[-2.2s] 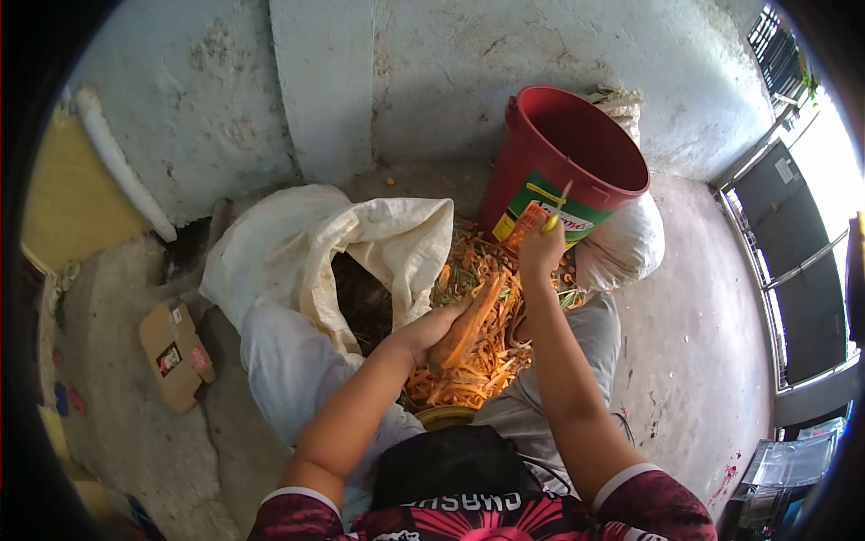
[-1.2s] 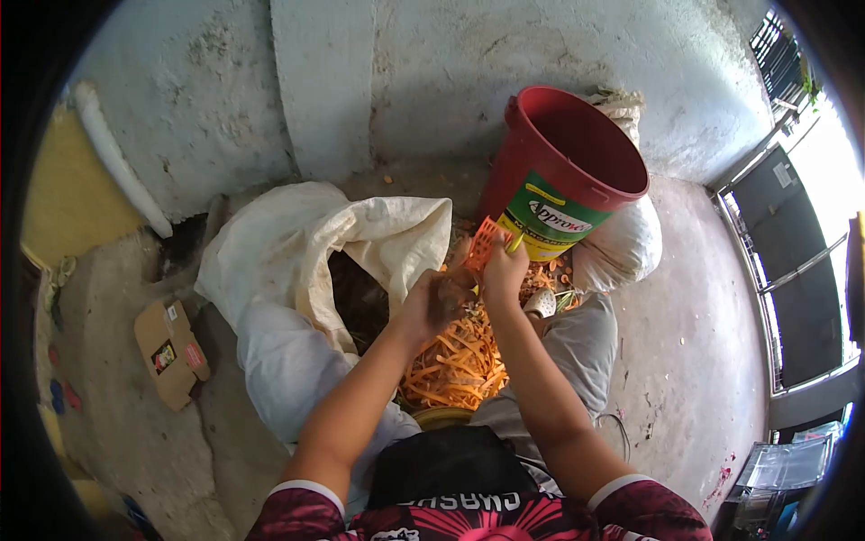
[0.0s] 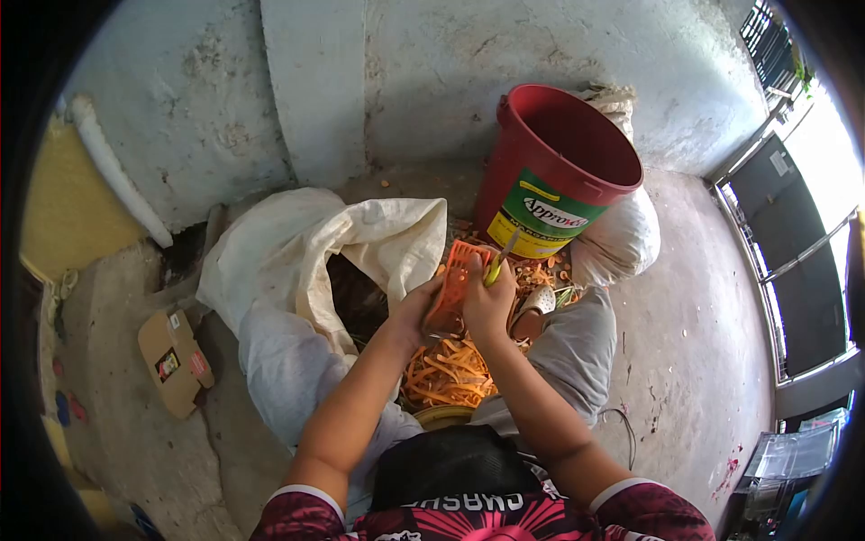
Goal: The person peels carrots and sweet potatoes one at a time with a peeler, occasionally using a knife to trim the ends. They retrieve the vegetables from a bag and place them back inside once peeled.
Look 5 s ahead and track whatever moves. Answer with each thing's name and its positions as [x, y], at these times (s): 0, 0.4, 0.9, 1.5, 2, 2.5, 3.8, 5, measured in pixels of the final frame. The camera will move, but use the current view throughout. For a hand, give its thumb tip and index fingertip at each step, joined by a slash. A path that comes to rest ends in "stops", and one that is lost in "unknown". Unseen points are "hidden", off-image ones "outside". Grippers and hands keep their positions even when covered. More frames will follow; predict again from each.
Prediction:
orange plastic peeler: [457, 280] [476, 265] [509, 241] [453, 279] [503, 244] [459, 281] [492, 256] [477, 339]
yellow-handled knife: [497, 262] [513, 258] [546, 238] [486, 261] [543, 239] [493, 267] [534, 247] [480, 305]
carrot: [443, 318] [448, 317] [450, 308] [443, 316] [448, 304] [446, 326] [452, 310] [457, 294]
left hand: [447, 277]/[464, 282] [456, 285]/[470, 297] [449, 276]/[468, 294] [447, 272]/[466, 281] [441, 278]/[464, 291] [454, 290]/[472, 305] [449, 281]/[471, 296] [463, 309]/[445, 299]
right hand: [476, 254]/[477, 252] [499, 246]/[500, 249] [523, 228]/[514, 230] [470, 256]/[476, 256] [521, 229]/[517, 233] [476, 260]/[478, 260] [511, 237]/[509, 239] [472, 312]/[478, 311]

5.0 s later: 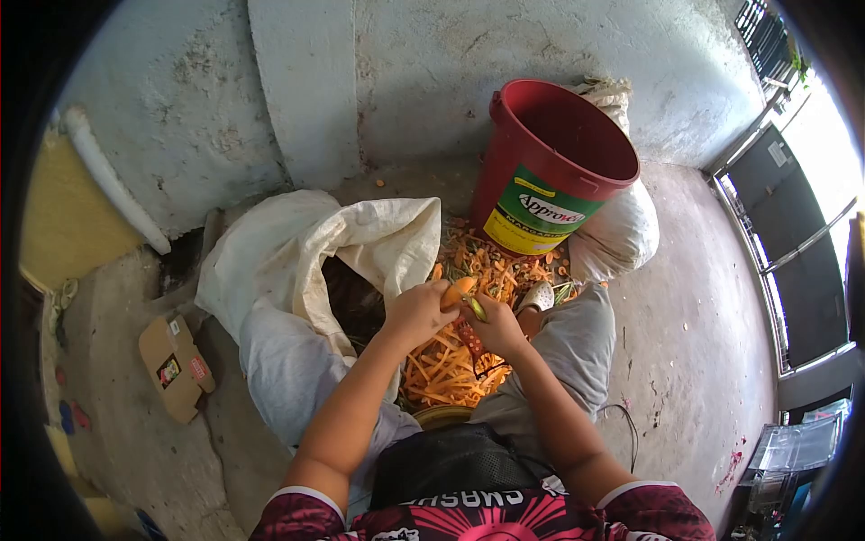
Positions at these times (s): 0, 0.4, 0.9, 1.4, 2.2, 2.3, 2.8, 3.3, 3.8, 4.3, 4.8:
orange plastic peeler: [472, 339] [473, 340] [450, 352] [472, 345] [462, 337] [461, 336] [464, 333] [468, 329] [583, 206] [517, 264] [499, 246]
yellow-handled knife: [474, 306] [479, 303] [485, 302] [492, 300] [477, 308] [476, 307] [484, 298] [492, 290] [614, 187] [525, 240] [505, 227]
carrot: [450, 295] [459, 303] [463, 307] [457, 318] [446, 285] [447, 287] [490, 340] [444, 313] [580, 150] hidden hidden
left hand: [456, 310]/[438, 300] [474, 317]/[458, 305] [472, 317]/[472, 296] [449, 328]/[445, 305] [444, 300]/[430, 290] [444, 299]/[430, 291] [490, 358]/[487, 347] [423, 324]/[418, 310] [427, 309]/[415, 298] [416, 320]/[405, 316] [328, 296]/[330, 301]
right hand: [466, 313]/[473, 311] [473, 309]/[477, 308] [438, 323]/[432, 307] [474, 301]/[470, 301] [463, 306]/[465, 306] [463, 307]/[465, 308] [459, 319]/[464, 314] [472, 298]/[460, 301] [592, 180]/[597, 164] [513, 242]/[515, 237] [493, 229]/[498, 226]

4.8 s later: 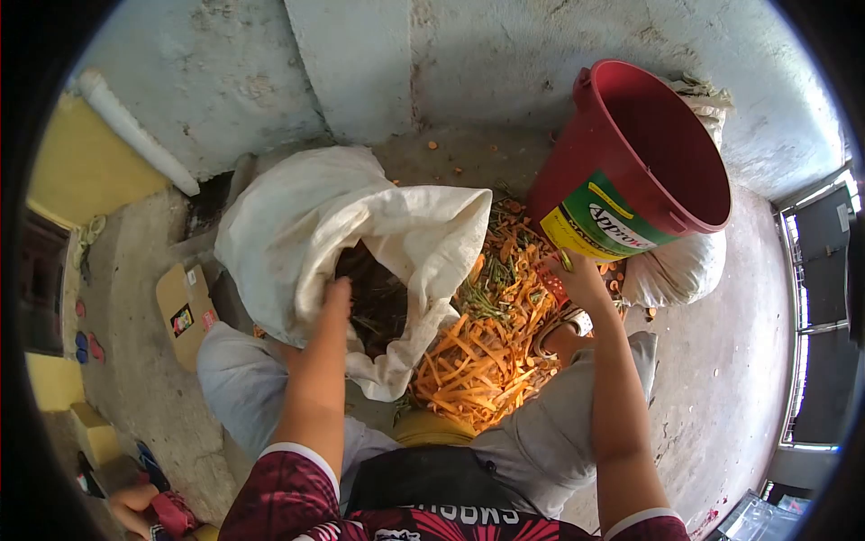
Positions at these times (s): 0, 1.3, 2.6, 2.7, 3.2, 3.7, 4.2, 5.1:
orange plastic peeler: [551, 281] [540, 280] [542, 324] [543, 339] [501, 384] [491, 422] [487, 404] [478, 359]
yellow-handled knife: [565, 258] [551, 258] [559, 298] [564, 311] [531, 360] [464, 399] [481, 379] [531, 344]
carrot: hidden hidden [389, 338] [393, 332] [438, 353] [413, 353] [444, 369] [464, 367]
left hand: [347, 277]/[350, 280] [347, 319]/[344, 307] [334, 309]/[375, 308] [328, 303]/[360, 303] [422, 354]/[415, 299] [417, 303]/[415, 317] [455, 327]/[454, 339] [461, 335]/[484, 346]
right hand: [550, 259]/[557, 253] [537, 260]/[548, 259] [542, 303]/[548, 291] [548, 313]/[552, 304] [510, 364]/[504, 360] [477, 408]/[486, 400] [500, 392]/[506, 383] [507, 335]/[501, 336]

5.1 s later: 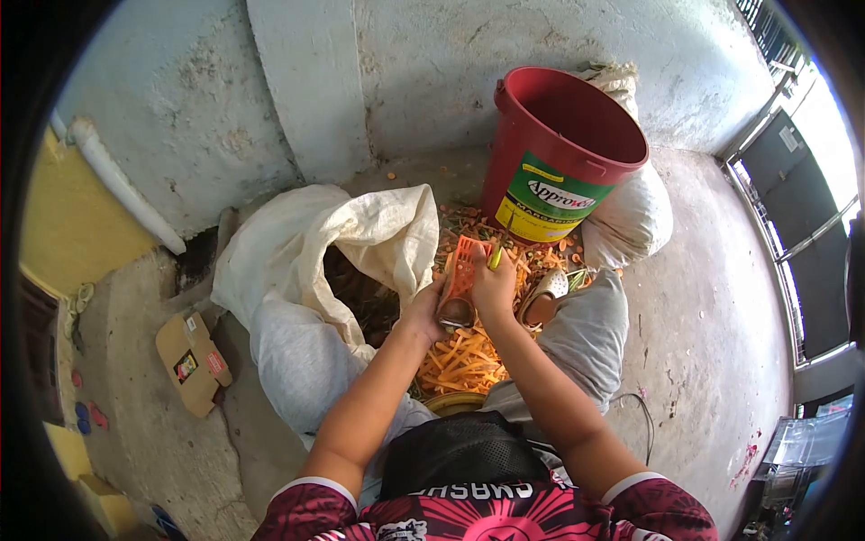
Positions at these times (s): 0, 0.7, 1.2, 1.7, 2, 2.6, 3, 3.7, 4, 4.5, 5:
orange plastic peeler: [462, 275] [517, 210] [451, 266] [508, 203] [449, 271] [455, 259] [492, 238] [558, 199] [488, 267] [492, 249] [455, 265]
yellow-handled knife: [497, 252] [544, 195] [483, 247] [544, 191] [478, 250] [494, 242] [521, 224] [590, 186] [496, 246] [526, 231] [493, 242]
carrot: [456, 300] [461, 296] [448, 300] [455, 288] [447, 292] [445, 294] [467, 313] [447, 288] [431, 273] [436, 280] [442, 278]
left hand: [446, 274]/[466, 278] [454, 276]/[471, 289] [446, 269]/[466, 275] [452, 270]/[472, 289] [443, 264]/[466, 271] [444, 264]/[464, 274] [464, 284]/[484, 298] [441, 268]/[458, 283] [420, 253]/[440, 268] [426, 261]/[444, 269] [434, 262]/[458, 268]
right hand: [478, 246]/[475, 254] [531, 197]/[531, 206] [470, 238]/[472, 241] [524, 185]/[521, 192] [465, 239]/[468, 239] [474, 229]/[473, 230] [508, 216]/[510, 219] [570, 182]/[562, 186] [489, 250]/[496, 249] [503, 228]/[498, 231] [470, 238]/[466, 248]

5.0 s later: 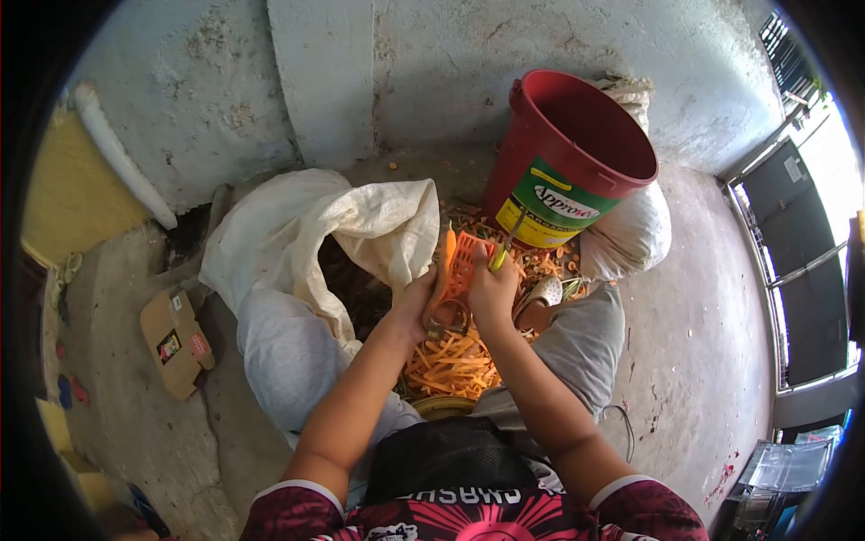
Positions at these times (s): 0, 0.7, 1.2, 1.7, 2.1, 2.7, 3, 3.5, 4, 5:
orange plastic peeler: [461, 270] [458, 276] [543, 196] [451, 270] [496, 239] [448, 269] [448, 273] [539, 182] [442, 279] [510, 228]
yellow-handled knife: [503, 250] [497, 257] [574, 185] [486, 253] [525, 231] [490, 254] [480, 251] [570, 175] [475, 266] [543, 224]
carrot: [445, 281] [447, 291] [464, 308] [442, 307] [459, 312] [436, 307] [443, 307] [458, 301] [443, 298] [433, 283]
left hand: [437, 264]/[462, 273] [446, 271]/[468, 277] [458, 283]/[475, 306] [442, 266]/[462, 277] [461, 285]/[476, 299] [438, 261]/[461, 271] [442, 265]/[463, 273] [451, 272]/[467, 292] [438, 261]/[460, 263] [452, 275]/[449, 278]
right hand: [480, 244]/[473, 253] [480, 248]/[479, 252] [563, 182]/[563, 188] [467, 244]/[468, 246] [511, 221]/[516, 224] [466, 241]/[468, 243] [465, 246]/[469, 246] [555, 170]/[557, 176] [458, 255]/[465, 245] [528, 214]/[529, 215]

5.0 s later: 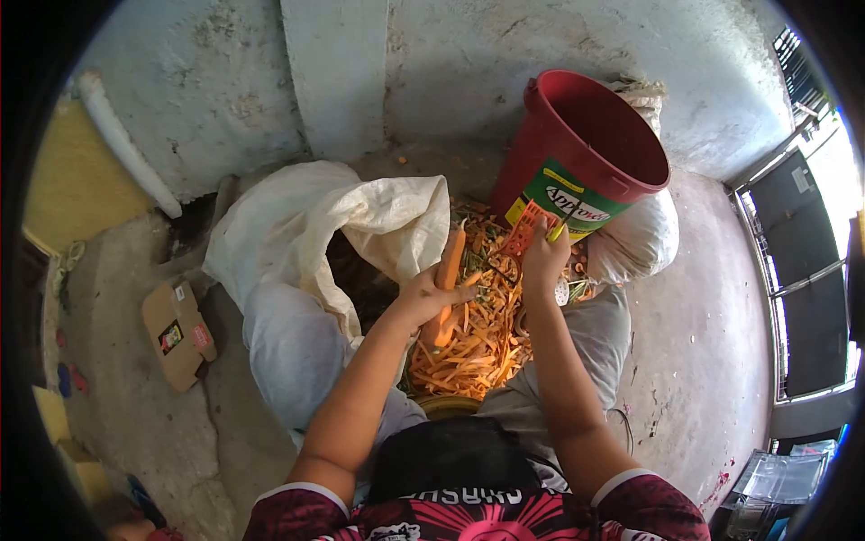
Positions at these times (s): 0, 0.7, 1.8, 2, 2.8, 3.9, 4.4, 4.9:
orange plastic peeler: [524, 230] [458, 278] [466, 282] [472, 274] [468, 284] [472, 276] [569, 212] [501, 318]
yellow-handled knife: [558, 227] [495, 266] [503, 270] [508, 258] [509, 276] [508, 272] [600, 209] [514, 290]
carrot: [445, 284] [446, 314] [451, 312] [452, 317] [451, 313] [451, 298] [482, 317] [471, 284]
left hand: [465, 277]/[461, 278] [452, 268]/[471, 277] [463, 276]/[480, 279] [467, 277]/[485, 284] [461, 274]/[478, 280] [450, 265]/[472, 274] [484, 293]/[502, 315] [474, 297]/[461, 291]
right hand: [544, 217]/[544, 218] [481, 253]/[485, 248] [487, 259]/[495, 250] [496, 250]/[502, 246] [491, 260]/[492, 256] [488, 257]/[492, 254] [589, 202]/[590, 205] [505, 292]/[506, 286]

